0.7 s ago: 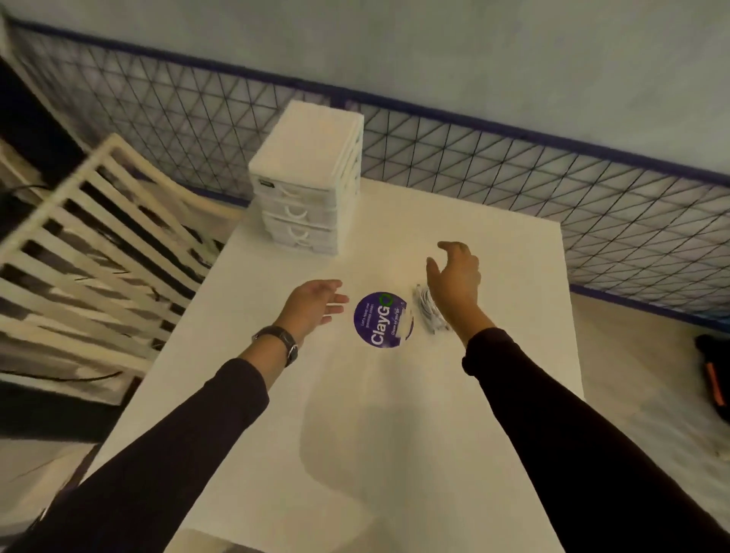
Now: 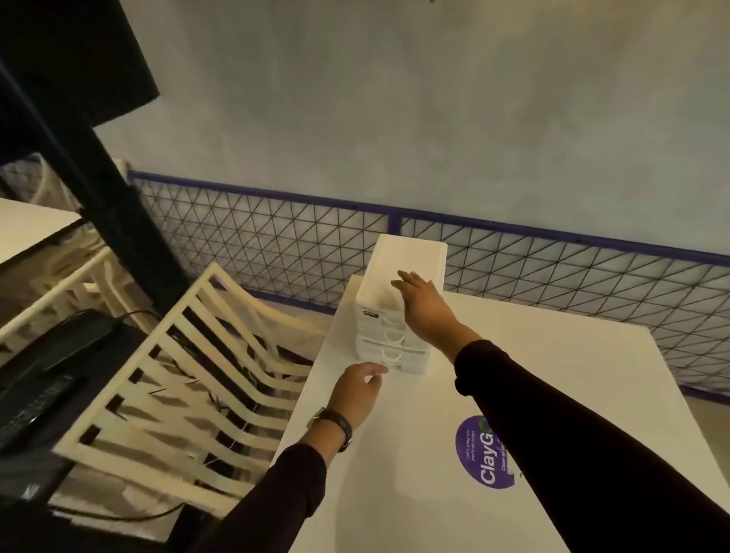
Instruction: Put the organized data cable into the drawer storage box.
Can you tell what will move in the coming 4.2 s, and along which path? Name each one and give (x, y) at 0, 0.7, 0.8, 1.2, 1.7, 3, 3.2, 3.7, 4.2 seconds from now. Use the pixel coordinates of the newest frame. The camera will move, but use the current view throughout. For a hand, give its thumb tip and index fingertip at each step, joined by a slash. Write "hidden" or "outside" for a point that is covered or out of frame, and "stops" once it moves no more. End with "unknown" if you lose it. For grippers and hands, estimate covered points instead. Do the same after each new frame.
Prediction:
coiled white data cable: (548, 422) (548, 422) (548, 422) (548, 422) (548, 422) (373, 368) (373, 368) (384, 373) hidden
translucent plastic drawer: (391, 358) (389, 358) (388, 367) (384, 379) (379, 382) (379, 382) (379, 382) (382, 384) (390, 357)
left hand: (377, 374)/(388, 371) (385, 381)/(395, 366) (381, 394)/(394, 380) (374, 419)/(390, 405) (372, 314)/(384, 295) (384, 313)/(394, 297) stops
right hand: (412, 299)/(393, 277) (395, 297)/(392, 277) (395, 297)/(392, 278) (396, 296)/(392, 279) (481, 356)/(490, 334) (371, 383)/(374, 349) (362, 382)/(377, 349) (401, 421)/(412, 418) (409, 364)/(420, 369)

